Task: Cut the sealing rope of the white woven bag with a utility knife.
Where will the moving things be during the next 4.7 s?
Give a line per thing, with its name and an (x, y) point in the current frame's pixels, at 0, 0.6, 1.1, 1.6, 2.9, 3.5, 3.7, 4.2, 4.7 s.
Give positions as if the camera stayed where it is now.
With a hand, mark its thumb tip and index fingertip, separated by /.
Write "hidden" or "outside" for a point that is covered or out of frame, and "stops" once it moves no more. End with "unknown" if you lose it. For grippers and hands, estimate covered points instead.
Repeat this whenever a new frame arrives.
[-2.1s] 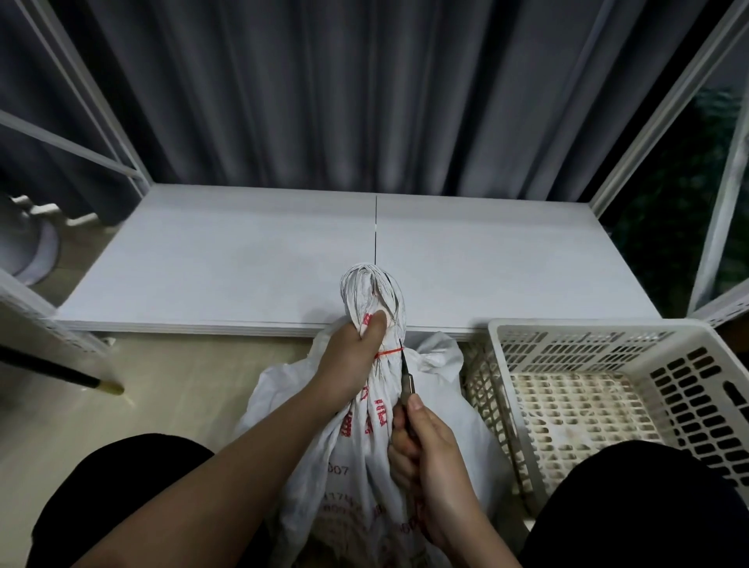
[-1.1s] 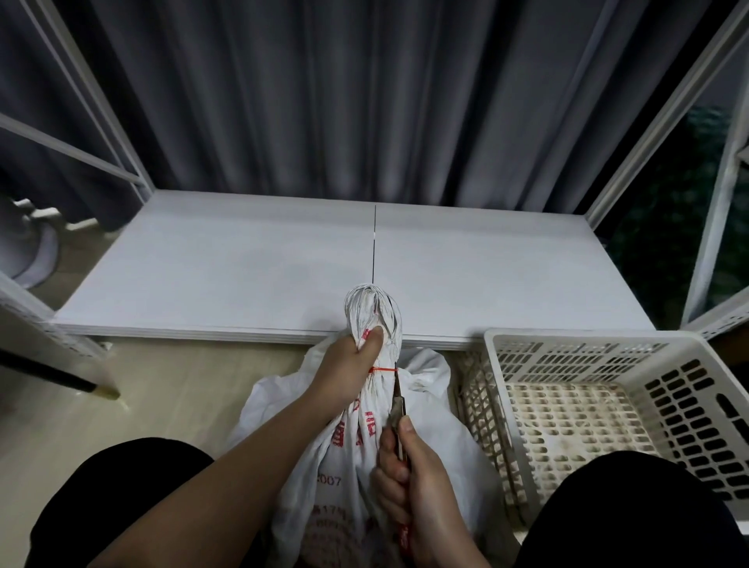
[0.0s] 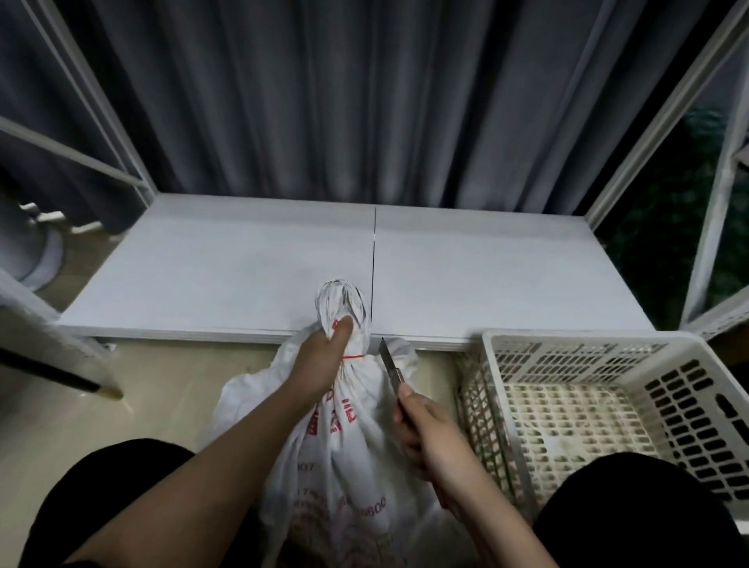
white woven bag with red print: (339, 438) (349, 443) (353, 447) (367, 459) (362, 451) stops
utility knife: (406, 397) (407, 409) (404, 415) (440, 396) (422, 428) (409, 444) (406, 440) (404, 443) (397, 449)
left hand: (347, 314)/(356, 327) (360, 315)/(367, 342) (374, 334)/(380, 332) (388, 354)/(389, 348) (377, 341)/(385, 338) (381, 352)/(386, 345) (395, 358)/(391, 345) (384, 356)/(390, 352) (383, 353)/(387, 350)
right hand: (401, 380)/(402, 416) (401, 399)/(417, 440) (401, 407)/(412, 449) (436, 377)/(424, 414) (409, 423)/(413, 443) (402, 434)/(404, 459) (397, 426)/(401, 452) (395, 431)/(397, 457) (391, 433)/(391, 471)

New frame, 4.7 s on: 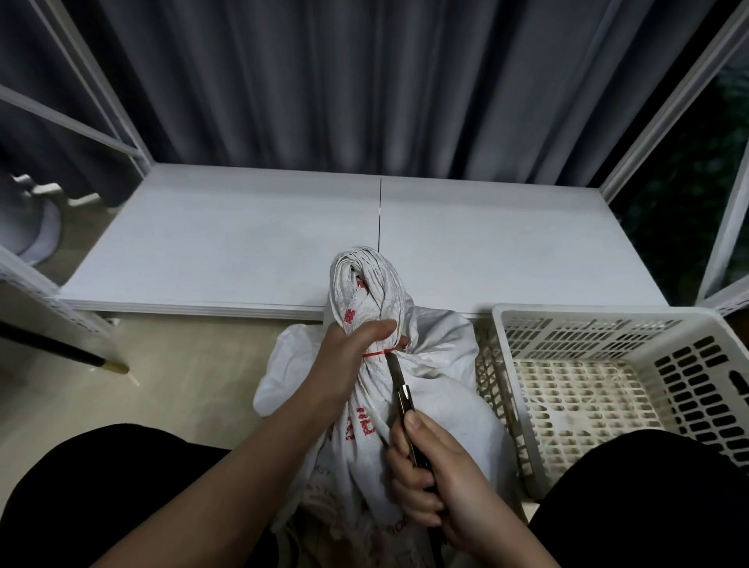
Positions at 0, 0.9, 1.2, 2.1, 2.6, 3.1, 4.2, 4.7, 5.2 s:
utility knife: (410, 424) (408, 420) (404, 416) (408, 402) (407, 411) (403, 417) (411, 420) (419, 415) (412, 413)
left hand: (395, 326)/(397, 323) (394, 319)/(391, 313) (390, 308)/(391, 303) (369, 306)/(378, 310) (380, 306)/(386, 310) (387, 309)/(390, 317) (389, 324)/(393, 322) (397, 319)/(403, 312) (393, 313)/(393, 316)
right hand: (404, 409)/(403, 446) (400, 400)/(399, 441) (400, 392)/(403, 435) (399, 399)/(391, 416) (405, 410)/(390, 435) (395, 412)/(388, 442) (408, 424)/(391, 444) (418, 416)/(402, 444) (406, 414)/(403, 445)

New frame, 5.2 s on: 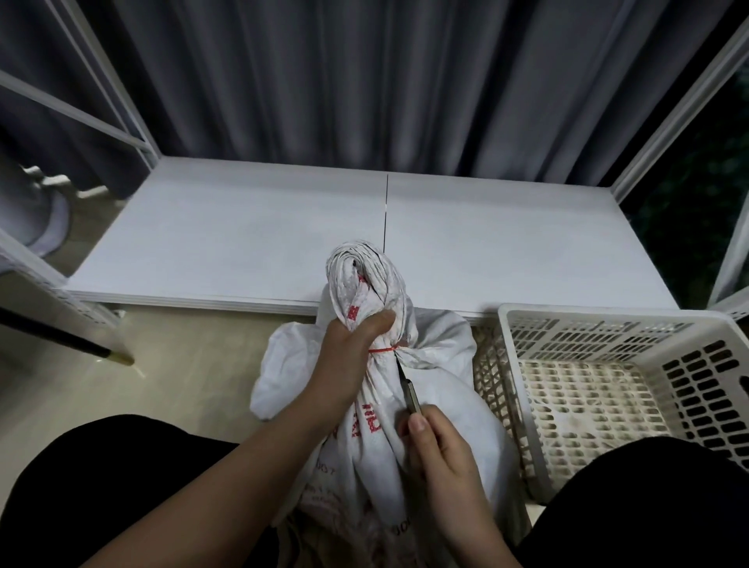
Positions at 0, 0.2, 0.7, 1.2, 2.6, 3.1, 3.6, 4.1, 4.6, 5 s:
left hand: (397, 311)/(398, 314) (400, 310)/(399, 310) (384, 314)/(393, 319) (386, 311)/(400, 321) (391, 314)/(408, 330) (394, 315)/(406, 330) (400, 320)/(407, 329) (393, 321)/(402, 329) (388, 317)/(394, 340) (392, 315)/(402, 325)

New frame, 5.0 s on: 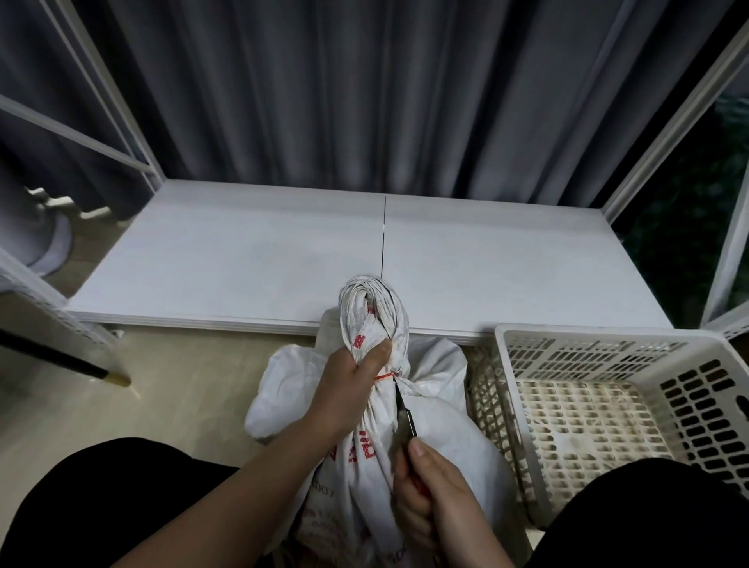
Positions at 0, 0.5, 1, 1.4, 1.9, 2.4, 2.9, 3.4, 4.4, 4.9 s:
white woven bag with red print: (371, 449) (371, 453) (372, 450) (369, 449) (363, 449) (335, 437) (370, 447) (372, 453) (379, 448) (368, 445)
utility knife: (411, 440) (415, 441) (410, 438) (408, 447) (405, 454) (477, 447) (436, 371) (423, 380) (441, 381) (421, 427)
left hand: (390, 338)/(400, 348) (393, 346)/(399, 362) (390, 342)/(401, 353) (395, 341)/(400, 354) (397, 347)/(395, 358) (349, 322)/(343, 347) (392, 345)/(399, 351) (383, 341)/(392, 356) (406, 351)/(408, 353) (384, 346)/(383, 347)
right hand: (405, 434)/(403, 473) (415, 439)/(407, 472) (409, 445)/(407, 480) (404, 447)/(400, 479) (397, 445)/(400, 485) (467, 430)/(461, 475) (394, 379)/(407, 373) (373, 396)/(409, 380) (389, 395)/(423, 373) (418, 427)/(406, 450)

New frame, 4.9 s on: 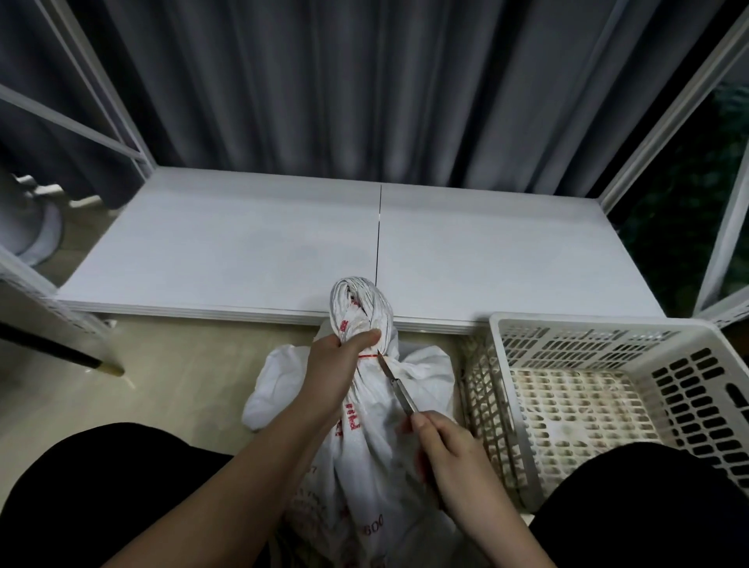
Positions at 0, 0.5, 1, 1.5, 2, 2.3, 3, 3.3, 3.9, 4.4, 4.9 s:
white woven bag with red print: (362, 431) (365, 430) (363, 430) (366, 431) (365, 429) (363, 432) (374, 442) (366, 433) (367, 429) (367, 426) (376, 434)
utility knife: (414, 413) (423, 415) (422, 415) (426, 416) (420, 418) (416, 419) (488, 380) (427, 407) (430, 421) (414, 422) (428, 389)
left hand: (377, 333)/(377, 334) (385, 332)/(388, 335) (384, 331)/(385, 332) (384, 329)/(383, 330) (383, 330)/(384, 331) (382, 330)/(382, 331) (376, 350)/(379, 346) (375, 333)/(379, 331) (386, 326)/(383, 321) (381, 324)/(379, 321) (369, 336)/(374, 349)
right hand: (411, 413)/(399, 435) (427, 408)/(409, 445) (425, 408)/(410, 449) (428, 402)/(420, 441) (421, 408)/(406, 444) (417, 410)/(399, 451) (491, 383)/(459, 396) (426, 405)/(418, 430) (433, 408)/(432, 459) (417, 419)/(400, 448) (436, 402)/(421, 407)

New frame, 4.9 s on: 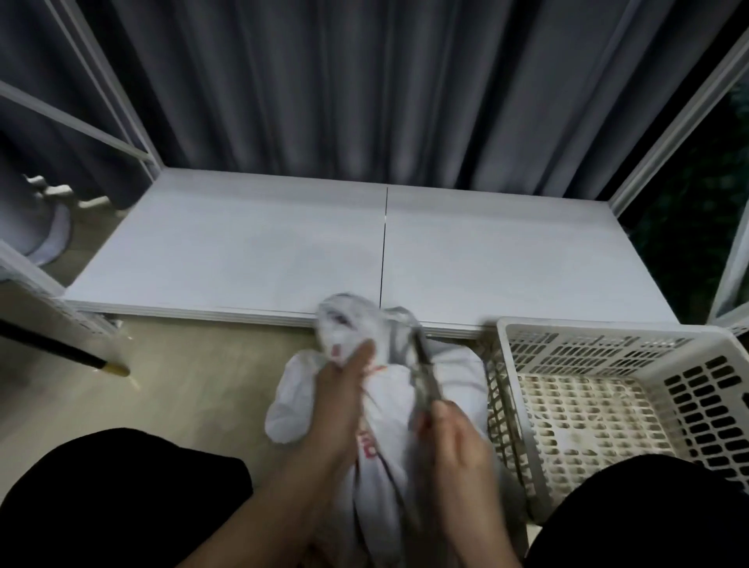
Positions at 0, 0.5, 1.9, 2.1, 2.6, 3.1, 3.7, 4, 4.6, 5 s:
utility knife: (434, 398) (429, 408) (458, 384) (450, 384) (450, 385) (449, 380) (457, 383) (452, 436) (438, 439) (430, 438)
left hand: (374, 341)/(379, 355) (384, 336)/(389, 337) (393, 327)/(400, 325) (402, 340)/(411, 336) (406, 351)/(410, 350) (403, 346)/(409, 347) (402, 349)/(408, 352) (392, 337)/(397, 337) (401, 336)/(403, 334) (403, 337)/(408, 337)
right hand: (442, 412)/(426, 416) (426, 419)/(420, 434) (396, 394)/(428, 378) (388, 388)/(424, 374) (389, 386)/(423, 377) (400, 378)/(420, 374) (399, 381)/(436, 374) (448, 415)/(431, 431) (426, 442)/(425, 440) (418, 438)/(416, 450)

